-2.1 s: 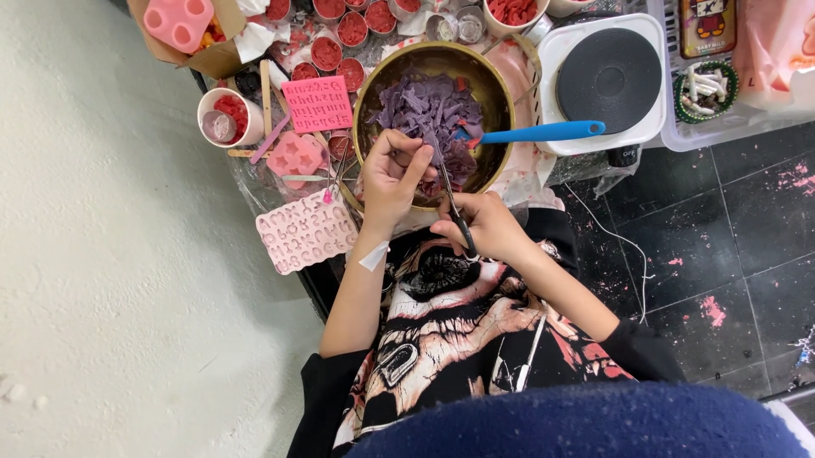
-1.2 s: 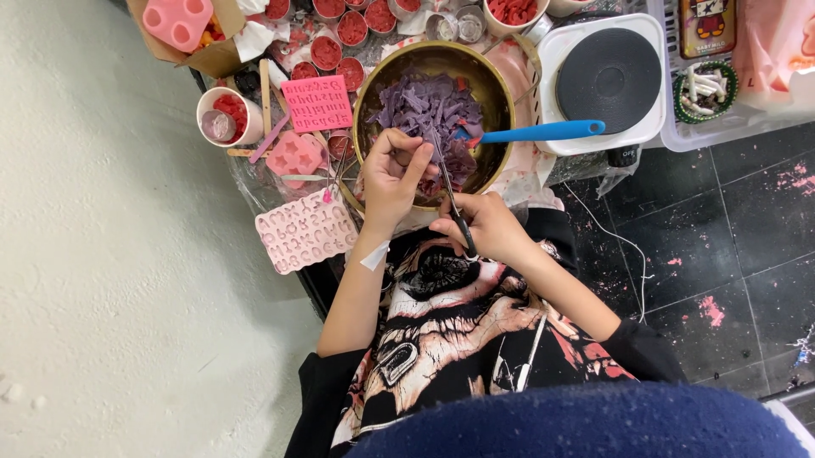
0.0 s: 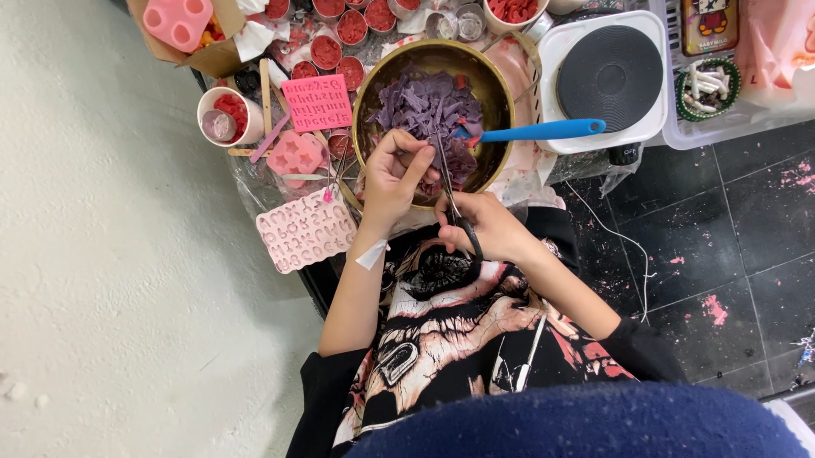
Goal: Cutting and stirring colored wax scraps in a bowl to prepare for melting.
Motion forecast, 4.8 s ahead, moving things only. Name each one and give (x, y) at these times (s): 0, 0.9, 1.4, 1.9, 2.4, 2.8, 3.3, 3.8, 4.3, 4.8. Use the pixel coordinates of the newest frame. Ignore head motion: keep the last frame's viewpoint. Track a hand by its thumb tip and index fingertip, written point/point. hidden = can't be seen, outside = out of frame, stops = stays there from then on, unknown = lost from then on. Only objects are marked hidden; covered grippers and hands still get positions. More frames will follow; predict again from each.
black-handled scissors: (451, 202) (449, 202) (450, 203) (452, 203) (452, 202) (452, 203) (451, 202) (453, 200) (479, 191) (501, 188)
small purple wax piece: (432, 146) (428, 142) (429, 141) (429, 141) (429, 141) (434, 141) (432, 144) (420, 134) hidden hidden
left hand: (429, 152)/(421, 151) (420, 143)/(415, 145) (424, 144)/(415, 146) (421, 145)/(415, 144) (425, 147)/(420, 139) (430, 150)/(427, 141) (428, 149)/(420, 144) (422, 146)/(410, 122) (425, 153)/(421, 136) (462, 177)/(467, 153)
right hand: (435, 234)/(445, 226) (436, 231)/(443, 225) (434, 232)/(445, 228) (433, 224)/(442, 228) (436, 233)/(446, 224) (435, 224)/(443, 227) (433, 221)/(442, 227) (439, 225)/(447, 225) (465, 219)/(470, 217) (481, 213)/(484, 211)

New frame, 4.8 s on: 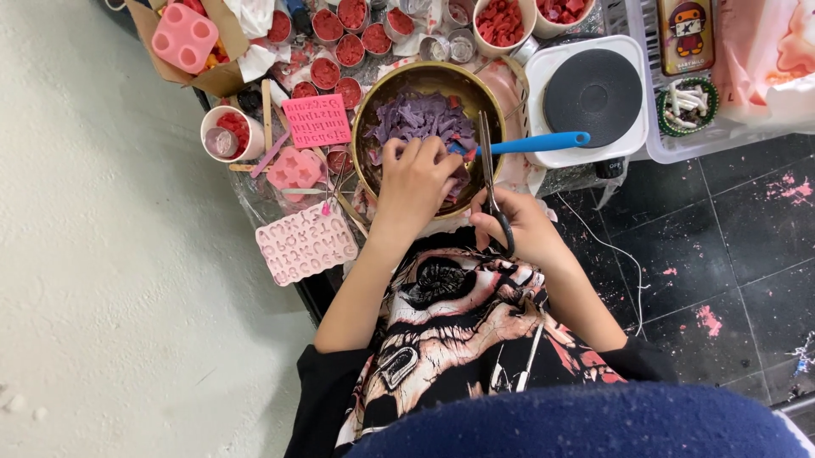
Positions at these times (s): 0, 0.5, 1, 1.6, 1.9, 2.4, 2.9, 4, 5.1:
black-handled scissors: (490, 193) (483, 196) (478, 194) (475, 195) (471, 203) (469, 193) stops
purple-pink wax sheet: hidden (432, 181) (413, 173) (399, 145) (400, 144) (400, 152) (406, 151) (382, 119) (431, 140)
left hand: (453, 183)/(457, 161) (446, 184)/(441, 163) (415, 170)/(400, 163) (386, 123)/(372, 111) (385, 120)/(375, 109) (388, 169)/(375, 169) (384, 200)/(383, 196) (365, 122)/(362, 118) (344, 163)/(341, 146)
right hand: (472, 217)/(475, 216) (463, 215)/(475, 213) (457, 217)/(481, 215) (453, 214)/(474, 215) (476, 234)/(467, 234) (460, 219)/(457, 216) stops

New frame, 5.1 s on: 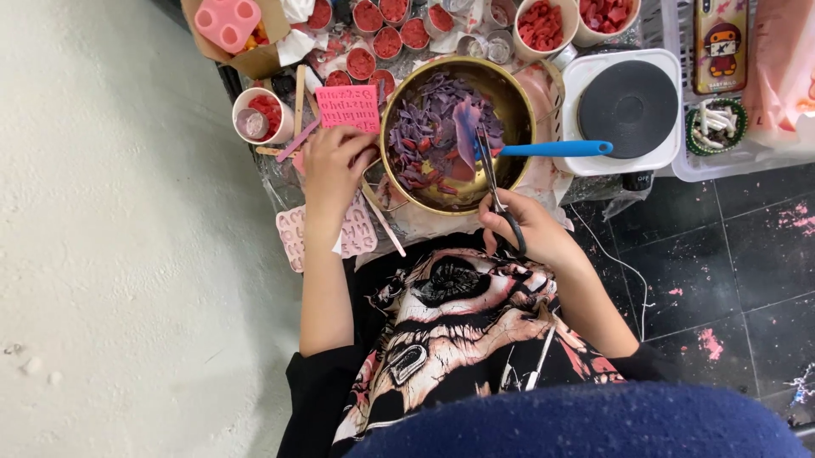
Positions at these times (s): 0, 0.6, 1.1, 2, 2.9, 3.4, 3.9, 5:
black-handled scissors: (494, 193) (496, 193) (500, 195) (518, 191) (509, 204) stops
purple-pink wax sheet: (466, 131) (466, 131) (466, 131) (466, 131) (466, 131) (466, 131) (466, 131) (479, 145)
left hand: (372, 153)/(371, 136) (384, 132)/(380, 123) (365, 164)/(371, 152) (365, 174)/(365, 174) (397, 143)/(390, 141) (370, 113)/(368, 94) (383, 99)/(377, 93) (464, 158)/(462, 140)
right hand: (481, 216)/(483, 220) (484, 215)/(485, 218) (487, 215)/(486, 208) (498, 212)/(506, 201) (490, 225)/(504, 209) (492, 229)/(505, 208) (491, 232)/(502, 209) (492, 232)/(499, 215)

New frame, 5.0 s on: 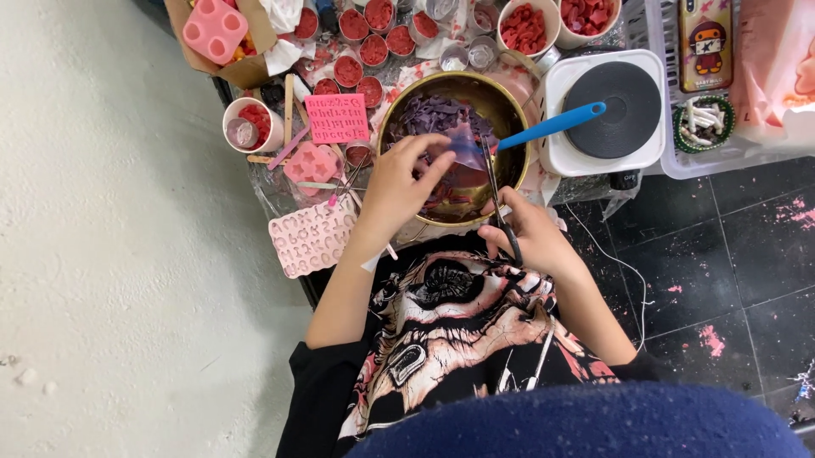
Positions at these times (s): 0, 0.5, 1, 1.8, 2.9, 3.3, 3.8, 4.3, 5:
black-handled scissors: (497, 207) (488, 222) (461, 207) (454, 216) (453, 218) (454, 215) (474, 222) (476, 213) (478, 208)
purple-pink wax sheet: (463, 146) (455, 148) (446, 165) (447, 161) (460, 157) stops
left hand: (450, 159)/(447, 142) (434, 145)/(417, 133) (420, 170)/(406, 163) (418, 166)/(405, 160) (430, 173)/(411, 175) (417, 163)/(404, 167) (436, 158)/(428, 149) (424, 157)/(422, 153) (417, 158)/(424, 153)
right hand: (482, 232)/(488, 215) (506, 242)/(472, 240) (468, 224)/(455, 240) (463, 241)/(445, 247) (451, 238)/(448, 246) (451, 239)/(449, 246) (477, 248)/(467, 253) (464, 236)/(470, 241) (468, 231)/(475, 236)

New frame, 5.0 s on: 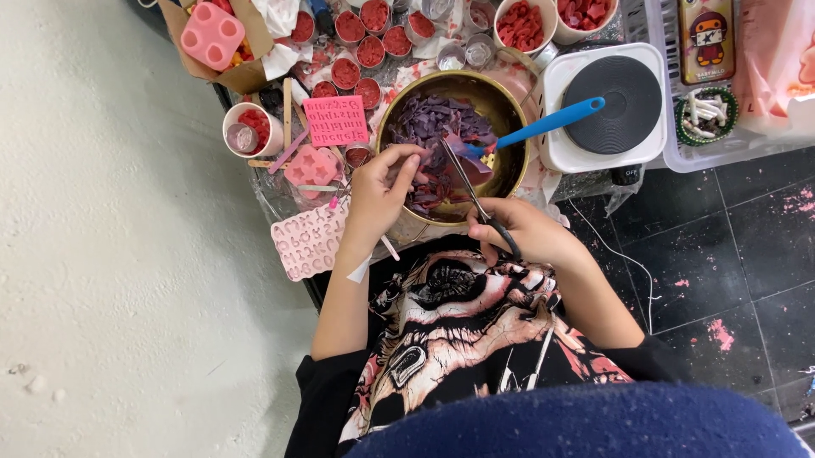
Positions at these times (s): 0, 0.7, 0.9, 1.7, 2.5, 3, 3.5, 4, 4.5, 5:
black-handled scissors: (479, 207) (478, 209) (478, 208) (505, 220) (474, 217) (470, 217) (480, 220) (471, 229) (472, 217) (467, 228)
purple-pink wax sheet: (463, 156) (463, 156) (463, 156) (465, 155) (445, 172) (446, 174) (438, 169) (426, 167) (424, 160) (424, 168)
left hand: (416, 159)/(423, 153) (411, 162)/(426, 143) (373, 170)/(427, 142) (459, 162)/(448, 131) (434, 175)/(416, 162) (434, 172)/(409, 162) (422, 174)/(414, 152) (404, 167)/(401, 157) (410, 163)/(403, 156) (416, 170)/(392, 152)
right hand: (469, 231)/(476, 235) (470, 233)/(476, 241) (471, 232)/(477, 240) (520, 245)/(497, 254) (477, 245)/(476, 252) (467, 249)/(478, 251) (490, 241)/(486, 254) (485, 257)/(483, 263) (474, 246)/(483, 253) (465, 256)/(475, 255)

